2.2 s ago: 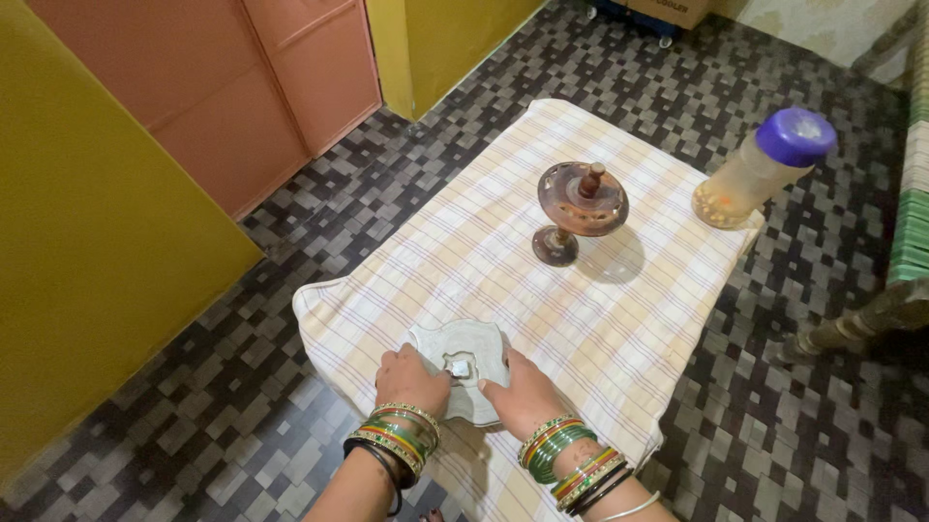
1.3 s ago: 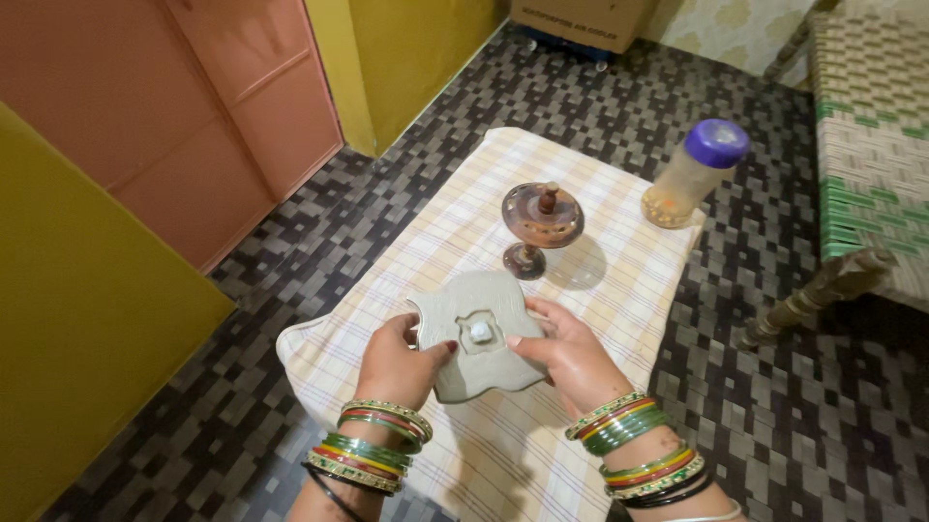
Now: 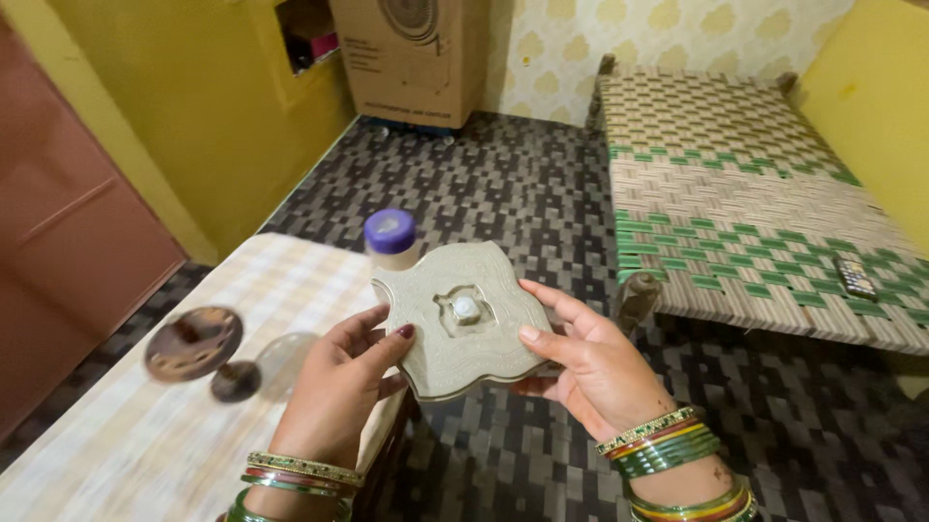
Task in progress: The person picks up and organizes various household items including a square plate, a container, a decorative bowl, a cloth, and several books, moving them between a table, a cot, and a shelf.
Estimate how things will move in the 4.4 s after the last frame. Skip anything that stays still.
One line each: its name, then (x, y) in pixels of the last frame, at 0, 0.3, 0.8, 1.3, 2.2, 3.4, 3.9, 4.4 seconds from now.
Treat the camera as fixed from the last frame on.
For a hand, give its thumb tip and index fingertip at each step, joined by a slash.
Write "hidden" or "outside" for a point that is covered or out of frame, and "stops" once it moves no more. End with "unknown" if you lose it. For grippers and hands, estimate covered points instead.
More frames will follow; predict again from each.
grey square lidded dish with wavy edges: (463, 316) (532, 243) (585, 173) (697, 142) (716, 149) (686, 253) (688, 252) (698, 238)
left hand: (402, 329)/(391, 312) (490, 252)/(487, 245) (553, 177)/(546, 179) (668, 149)/(658, 149) (697, 156)/(683, 158) (685, 263)/(663, 257) (686, 262)/(661, 262) (682, 226)/(653, 222)
right hand: (530, 324)/(518, 287) (589, 251)/(578, 228) (632, 185)/(623, 173) (743, 150)/(723, 152) (750, 153)/(738, 160) (711, 266)/(704, 256) (713, 260)/(707, 257) (702, 214)/(691, 207)

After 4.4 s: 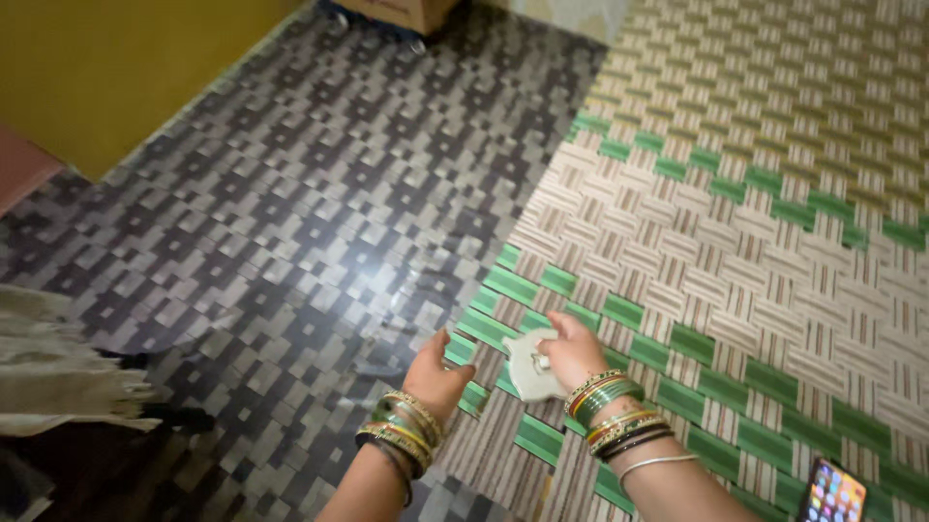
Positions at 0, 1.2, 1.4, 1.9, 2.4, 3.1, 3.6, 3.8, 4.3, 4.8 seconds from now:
clear plastic jar with purple lid: outside outside outside outside outside outside (76, 374) (241, 400) (488, 459) (558, 453)
left hand: (470, 368)/(444, 333) outside outside outside outside outside (22, 434)/(27, 307) (224, 456)/(200, 315) (500, 491)/(471, 357) (525, 492)/(543, 403)
right hand: (538, 343)/(547, 313) outside outside outside outside outside (3, 448)/(71, 276) (197, 474)/(259, 307) (479, 471)/(548, 387) (537, 464)/(605, 414)

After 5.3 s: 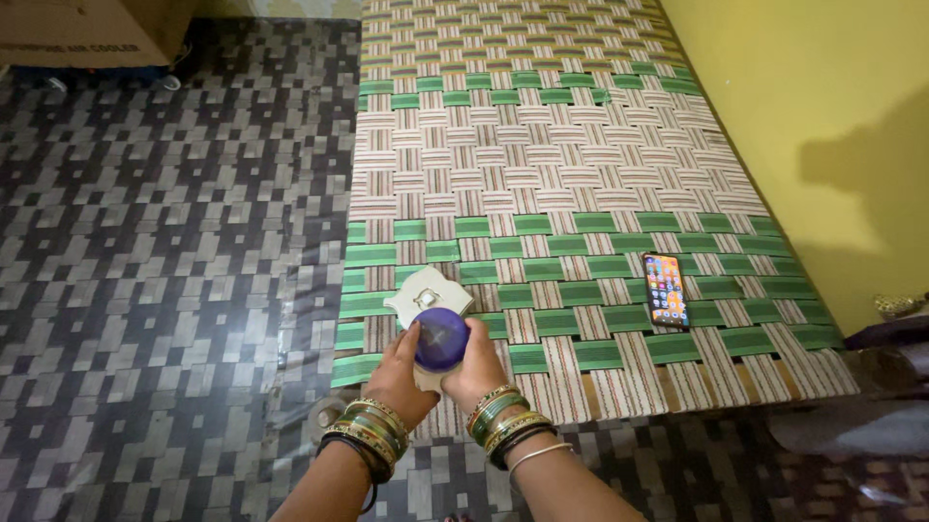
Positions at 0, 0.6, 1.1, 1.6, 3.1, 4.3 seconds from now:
left hand: (437, 395)/(411, 321) (421, 391)/(407, 331) (406, 407)/(395, 342) (312, 439)/(286, 360) unknown
right hand: (445, 368)/(466, 317) (453, 379)/(470, 319) (452, 374)/(458, 312) (380, 374)/(366, 308) unknown

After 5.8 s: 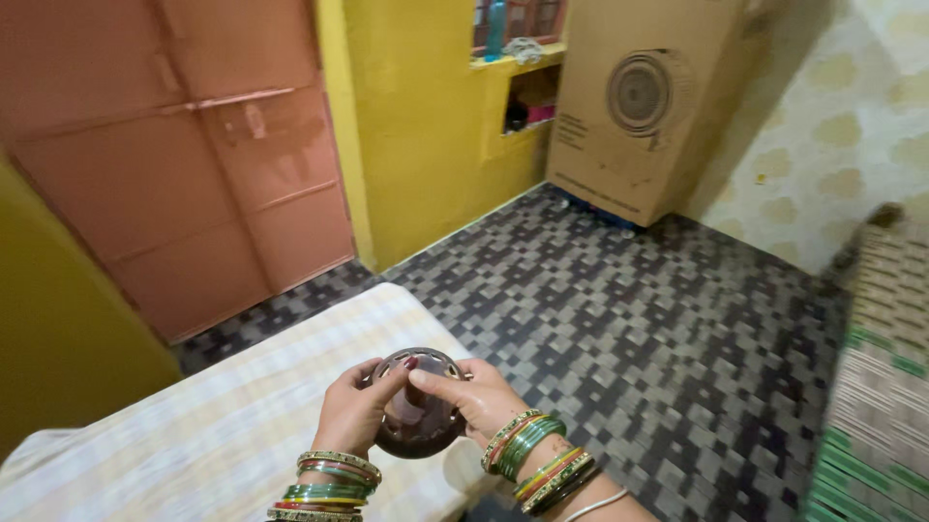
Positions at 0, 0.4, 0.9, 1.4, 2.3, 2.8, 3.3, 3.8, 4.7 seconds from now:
brown wooden decorative pedestal bowl: (418, 402) (634, 457) (912, 502) outside outside outside outside outside outside
left hand: (405, 363)/(397, 362) (579, 392)/(568, 386) (780, 454)/(761, 420) (881, 402)/(871, 381) outside outside outside outside outside
right hand: (421, 371)/(432, 372) (622, 418)/(609, 413) (888, 456)/(853, 453) outside outside outside outside outside outside

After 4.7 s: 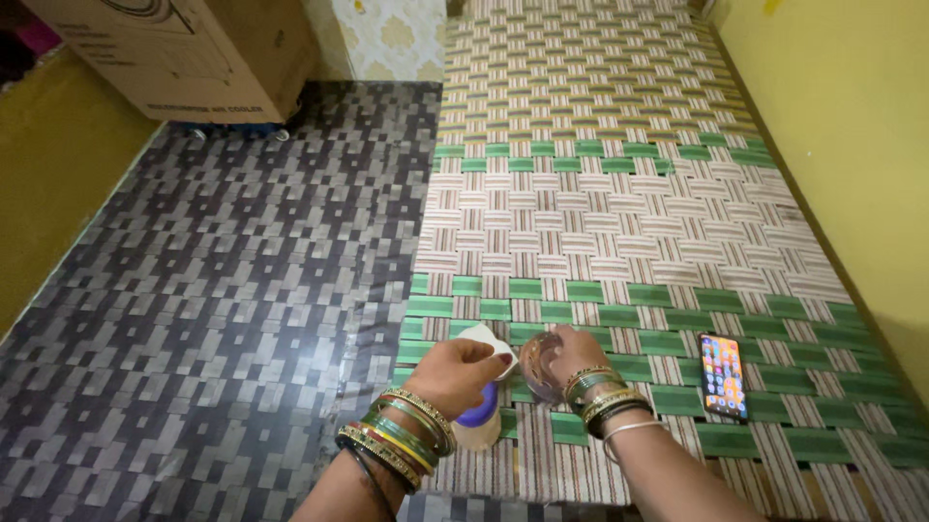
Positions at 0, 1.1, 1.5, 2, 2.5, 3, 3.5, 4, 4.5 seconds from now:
brown wooden decorative pedestal bowl: (544, 365) (402, 511) hidden hidden hidden hidden hidden hidden hidden
left hand: (505, 360)/(491, 359) outside outside outside outside outside outside outside unknown
right hand: (554, 349)/(554, 334) outside/(50, 504) outside outside outside outside outside outside outside

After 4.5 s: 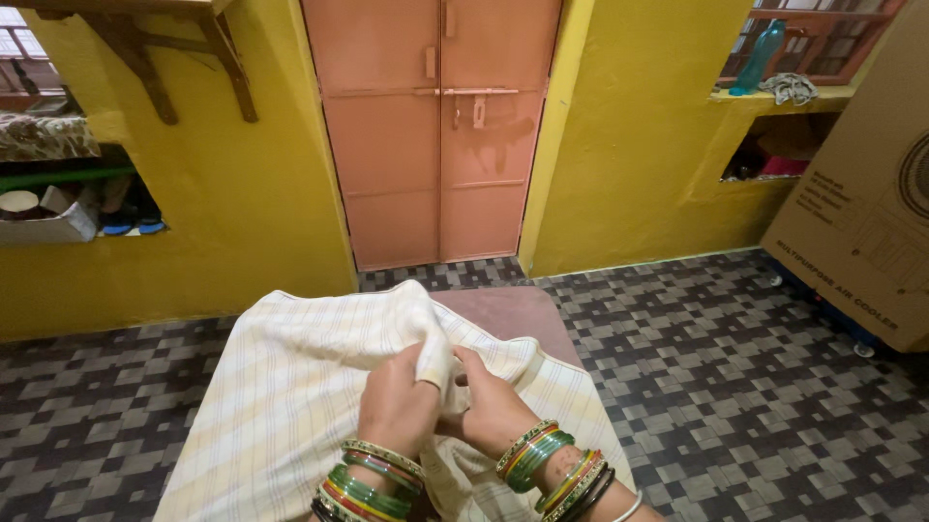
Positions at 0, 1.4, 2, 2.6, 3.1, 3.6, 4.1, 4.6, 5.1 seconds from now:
cream plaid tablecloth: (399, 384) (375, 407) (384, 405) (366, 414) (361, 416) (362, 414) (422, 402) (615, 373) (817, 444)
left hand: (435, 357)/(438, 358) (394, 432)/(406, 395) (334, 430)/(338, 421) (380, 452)/(382, 397) (350, 387)/(343, 366) (377, 407)/(364, 370) (440, 476)/(392, 368) (523, 396)/(511, 364) (728, 400)/(710, 370)
right hand: (428, 425)/(451, 351) (427, 427)/(405, 392) (420, 409)/(413, 381) (373, 442)/(377, 361) (400, 472)/(410, 448) (365, 459)/(369, 371) (438, 380)/(442, 339) (679, 404)/(672, 331) (871, 496)/outside

